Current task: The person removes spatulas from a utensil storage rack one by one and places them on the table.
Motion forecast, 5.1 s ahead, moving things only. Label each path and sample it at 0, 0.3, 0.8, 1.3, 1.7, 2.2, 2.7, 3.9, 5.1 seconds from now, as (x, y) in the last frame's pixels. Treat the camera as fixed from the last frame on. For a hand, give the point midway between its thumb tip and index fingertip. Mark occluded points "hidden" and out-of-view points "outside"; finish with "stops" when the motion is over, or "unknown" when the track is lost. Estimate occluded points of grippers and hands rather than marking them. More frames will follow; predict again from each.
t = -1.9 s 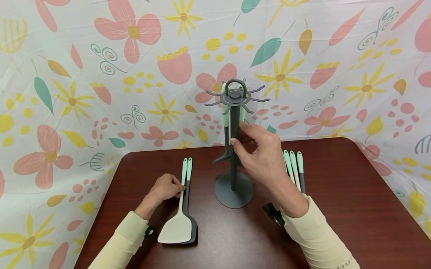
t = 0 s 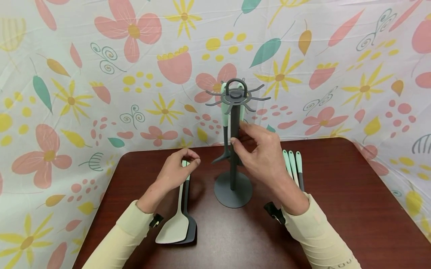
gray spatula with mint handle: (226, 132) (226, 132) (226, 132) (226, 132) (223, 133) (223, 133) (223, 134) (219, 133) (211, 134)
left hand: (206, 160) (213, 150) (222, 138) (227, 128) (229, 126) (229, 127) (229, 128) (226, 126) (219, 125)

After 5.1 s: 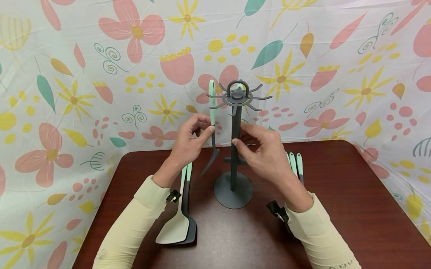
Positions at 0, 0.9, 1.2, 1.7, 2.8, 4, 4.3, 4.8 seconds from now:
gray spatula with mint handle: (213, 134) (203, 137) (199, 138) (193, 144) (182, 162) (178, 182) (177, 186) (175, 192)
left hand: (221, 126) (210, 128) (206, 128) (201, 132) (190, 145) (186, 163) (185, 166) (184, 172)

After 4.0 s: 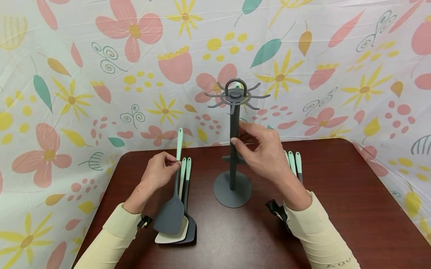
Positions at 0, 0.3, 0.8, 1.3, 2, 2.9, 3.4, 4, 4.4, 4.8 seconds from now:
gray spatula with mint handle: (177, 182) (176, 185) (174, 191) (174, 196) (175, 200) (175, 202) stops
left hand: (185, 162) (184, 166) (183, 172) (184, 179) (184, 184) (183, 187) (185, 185) (184, 181) (191, 170) (205, 155)

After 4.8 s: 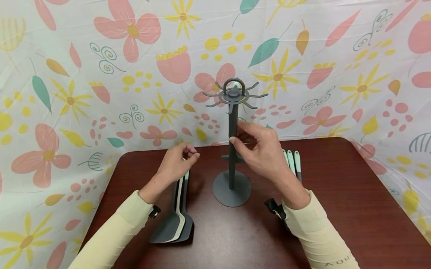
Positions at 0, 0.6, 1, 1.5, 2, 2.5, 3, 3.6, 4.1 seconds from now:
left hand: (204, 155) (216, 140) (225, 131) (235, 125) (239, 124) stops

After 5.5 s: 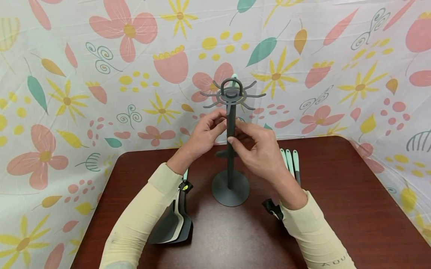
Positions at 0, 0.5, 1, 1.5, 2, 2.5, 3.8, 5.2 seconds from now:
gray spatula with mint handle: (231, 123) (230, 121) (226, 124) (218, 127) (210, 129) (202, 135) (177, 149) (167, 181)
left hand: (239, 120) (239, 118) (234, 118) (225, 120) (216, 121) (209, 124) (185, 135) (177, 161)

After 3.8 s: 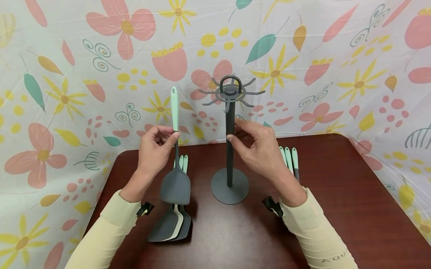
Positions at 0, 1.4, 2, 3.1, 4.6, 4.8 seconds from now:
gray spatula with mint handle: (176, 147) (167, 179) (167, 190) (168, 199) stops
left hand: (184, 133) (176, 160) (176, 170) (177, 180) stops

